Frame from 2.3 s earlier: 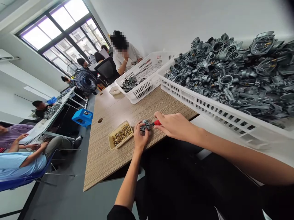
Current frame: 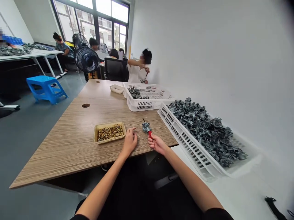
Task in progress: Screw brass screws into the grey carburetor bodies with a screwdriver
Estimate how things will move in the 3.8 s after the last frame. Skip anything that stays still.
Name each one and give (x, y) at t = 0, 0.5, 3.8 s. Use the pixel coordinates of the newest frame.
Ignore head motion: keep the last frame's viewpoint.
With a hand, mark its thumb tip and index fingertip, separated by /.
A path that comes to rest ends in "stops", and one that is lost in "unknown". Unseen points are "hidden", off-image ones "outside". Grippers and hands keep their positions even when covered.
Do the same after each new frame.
red-handled screwdriver: (149, 133) (210, 125) hidden
grey carburetor body: (147, 127) (212, 117) hidden
left hand: (135, 134)/(137, 128) (136, 135)/(138, 131) (138, 137)/(140, 134)
right hand: (150, 132)/(150, 136) (209, 126)/(207, 128) unknown

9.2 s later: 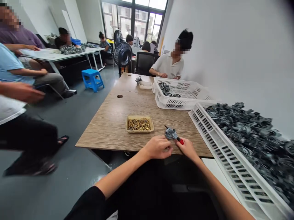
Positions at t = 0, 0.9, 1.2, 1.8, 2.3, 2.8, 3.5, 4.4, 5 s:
left hand: (171, 149)/(168, 150) (143, 122)/(146, 123) (141, 123)/(145, 123) (143, 120)/(144, 120) (144, 119)/(145, 120) (145, 119)/(144, 120) (142, 121)/(143, 122) (169, 128)/(169, 128) (170, 130)/(171, 130)
right hand: (174, 140)/(179, 145) (172, 142)/(176, 147) (172, 142)/(176, 147) (173, 142)/(177, 146) (173, 142)/(177, 147) (173, 142)/(177, 147) (173, 141)/(175, 143) (175, 138)/(175, 137) (175, 139)/(174, 137)

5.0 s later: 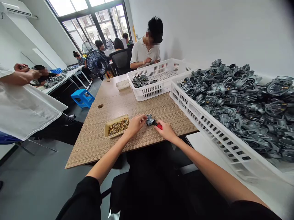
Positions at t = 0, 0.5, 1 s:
red-handled screwdriver: (158, 125) (158, 125) (168, 122)
right hand: (155, 127)/(156, 125) (155, 127)/(156, 125) (168, 125)/(169, 126)

